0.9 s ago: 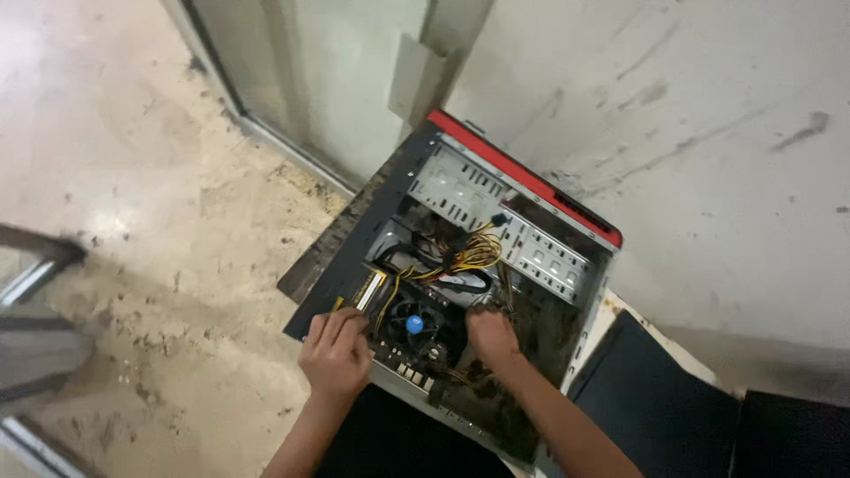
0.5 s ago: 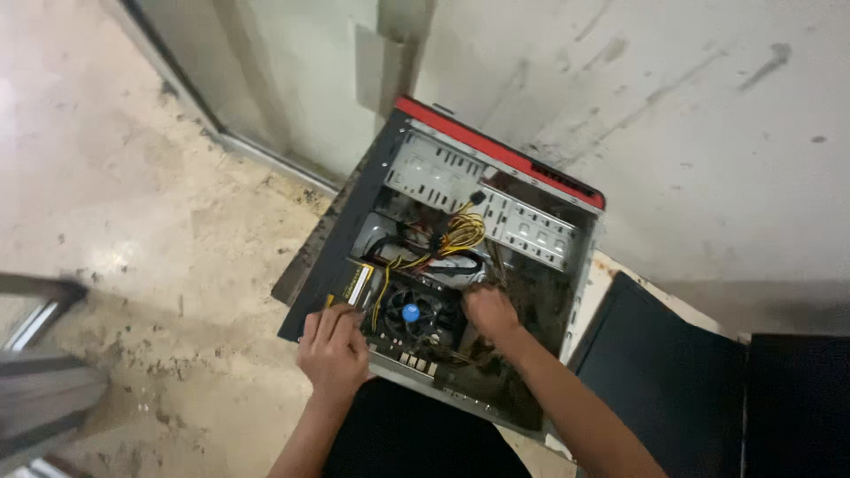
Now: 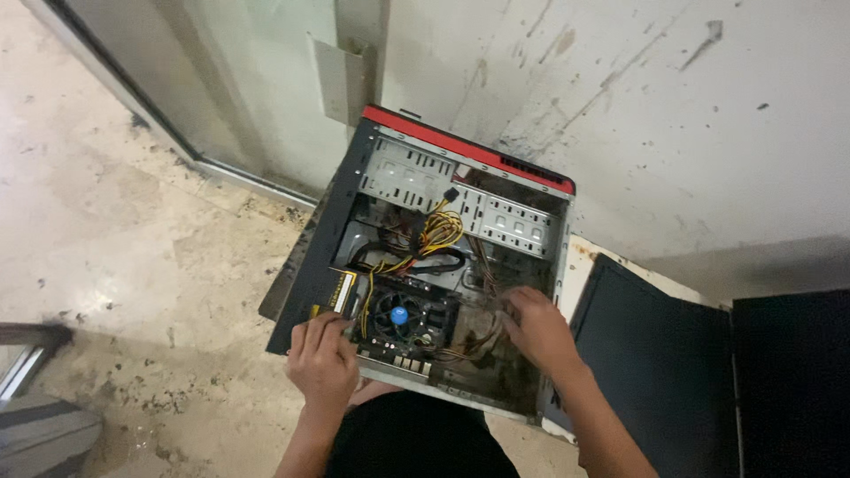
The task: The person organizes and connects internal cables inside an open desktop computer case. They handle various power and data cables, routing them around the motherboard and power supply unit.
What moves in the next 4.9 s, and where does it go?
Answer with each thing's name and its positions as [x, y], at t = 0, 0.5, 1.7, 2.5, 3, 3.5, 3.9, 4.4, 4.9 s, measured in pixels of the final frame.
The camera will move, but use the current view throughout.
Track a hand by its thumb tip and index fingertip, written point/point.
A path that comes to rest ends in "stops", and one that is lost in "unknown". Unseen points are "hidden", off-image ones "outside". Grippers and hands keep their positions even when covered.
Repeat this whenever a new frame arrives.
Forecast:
yellow and black power cable bundle: [436, 234] [436, 234] [432, 233] [442, 229] [449, 238] [388, 210] [394, 214] [395, 215] [400, 210]
thin brown cable bundle: [494, 325] [497, 350] [510, 352] [511, 354] [504, 350] [502, 349] [502, 349] [500, 347] [512, 340]
left hand: [327, 330]/[349, 327] [423, 328]/[426, 309] [448, 287]/[442, 293] [438, 240]/[432, 259] [454, 236]/[437, 215] [352, 204]/[354, 204] [355, 203]/[363, 200] [359, 202]/[366, 198] [379, 200]/[376, 191]
right hand: [498, 316]/[497, 296] [518, 343]/[504, 337] [525, 342]/[520, 340] [520, 343]/[520, 337] [519, 348]/[512, 329] [521, 346]/[519, 342] [518, 345]/[515, 340] [515, 341]/[517, 342] [524, 346]/[527, 341]

